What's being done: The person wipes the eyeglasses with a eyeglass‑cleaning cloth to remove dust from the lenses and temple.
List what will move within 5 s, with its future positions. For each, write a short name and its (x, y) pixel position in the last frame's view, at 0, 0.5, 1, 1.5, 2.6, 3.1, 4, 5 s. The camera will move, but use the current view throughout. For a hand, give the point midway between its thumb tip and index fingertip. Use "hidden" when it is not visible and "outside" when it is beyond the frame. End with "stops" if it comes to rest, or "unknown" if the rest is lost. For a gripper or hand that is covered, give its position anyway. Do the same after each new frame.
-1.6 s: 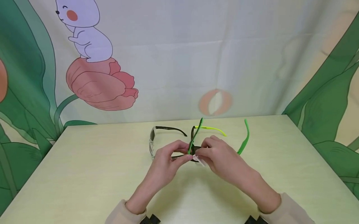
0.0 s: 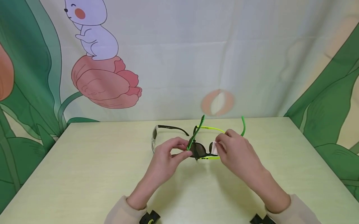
black sunglasses with green temples: (208, 153) (210, 154) (207, 156) (208, 157) (210, 157) (210, 159) (206, 161) (201, 159)
pale pink cleaning cloth: (214, 149) (215, 152) (217, 153) (216, 153) hidden (216, 155) (218, 162) (216, 155)
left hand: (186, 146) (188, 146) (187, 148) (188, 148) (189, 149) (189, 149) (187, 148) (179, 145)
right hand: (208, 142) (209, 146) (213, 149) (212, 149) (219, 149) (211, 151) (214, 155) (219, 151)

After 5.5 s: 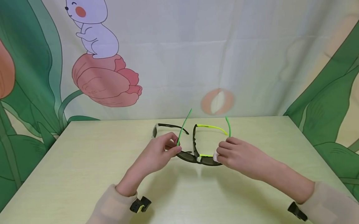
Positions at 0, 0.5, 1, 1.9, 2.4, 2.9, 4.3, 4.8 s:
black sunglasses with green temples: (199, 161) (196, 165) (194, 156) (193, 142) (193, 143) (192, 144) (187, 143) (181, 141)
pale pink cleaning cloth: (216, 157) (215, 164) (213, 164) (208, 162) (205, 164) (203, 164) (203, 165) (213, 159)
left hand: (176, 145) (176, 144) (175, 131) (185, 134) (187, 133) (188, 134) (184, 133) (178, 131)
right hand: (218, 150) (217, 156) (213, 157) (204, 155) (201, 158) (198, 161) (198, 163) (209, 155)

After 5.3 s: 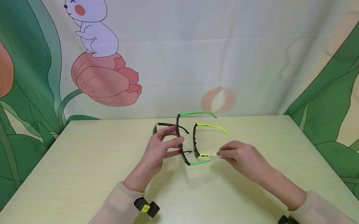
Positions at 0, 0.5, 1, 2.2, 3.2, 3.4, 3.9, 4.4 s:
black sunglasses with green temples: (179, 140) (184, 141) (188, 141) (184, 141) (185, 144) (186, 145) stops
pale pink cleaning cloth: (215, 155) (207, 159) (203, 161) (219, 158) (213, 165) (208, 166) (203, 167) (207, 167)
left hand: (176, 131) (181, 132) (183, 132) (181, 132) (181, 135) stops
right hand: (212, 151) (203, 156) (198, 158) (214, 154) (208, 160) (204, 162) (198, 164) (203, 163)

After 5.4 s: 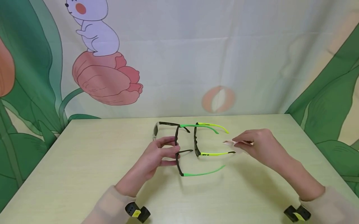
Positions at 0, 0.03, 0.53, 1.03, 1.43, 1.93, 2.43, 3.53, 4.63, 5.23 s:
black sunglasses with green temples: (177, 151) (177, 151) (182, 156) (186, 159) (187, 160) (188, 158) (190, 161) (197, 167) (197, 165) (191, 159)
pale pink cleaning cloth: (231, 143) (232, 143) (232, 137) (226, 135) (223, 140) (221, 145) (220, 143) (210, 144) (210, 142) (221, 140)
left hand: (175, 140) (175, 140) (180, 144) (184, 145) (185, 146) (186, 146) (188, 147) (195, 151) (194, 150) (188, 146)
right hand: (224, 141) (225, 140) (223, 133) (219, 132) (215, 136) (214, 138) (213, 138) (203, 139) (203, 138) (213, 136)

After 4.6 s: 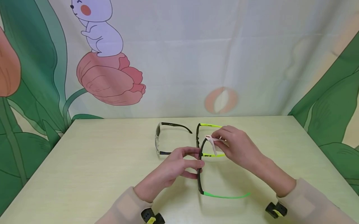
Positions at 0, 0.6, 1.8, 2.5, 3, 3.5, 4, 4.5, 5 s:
black sunglasses with green temples: (200, 166) (193, 160) (193, 162) (198, 168) (202, 170) (202, 170) (199, 166) (194, 162) (194, 161)
pale pink cleaning cloth: (212, 143) (223, 141) (224, 145) (216, 147) (212, 147) (212, 146) (217, 145) (225, 144) (227, 144)
left hand: (196, 151) (190, 147) (191, 148) (196, 153) (199, 155) (198, 154) (196, 151) (191, 148) (191, 147)
right hand: (206, 139) (215, 137) (216, 141) (208, 142) (206, 142) (205, 141) (209, 141) (216, 140) (219, 140)

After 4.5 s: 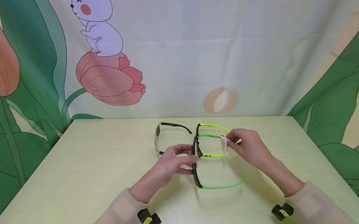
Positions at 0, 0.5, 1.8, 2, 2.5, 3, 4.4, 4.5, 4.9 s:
black sunglasses with green temples: (194, 162) (194, 162) (200, 165) (198, 161) (190, 151) (187, 147) (189, 145) stops
pale pink cleaning cloth: (224, 144) (226, 144) (217, 142) (220, 141) (218, 148) (216, 163) (209, 169) stops
left hand: (191, 148) (191, 147) (198, 151) (196, 148) (188, 140) (185, 136) stops
right hand: (216, 140) (218, 140) (209, 138) (211, 137) (212, 143) (209, 156) (202, 162) stops

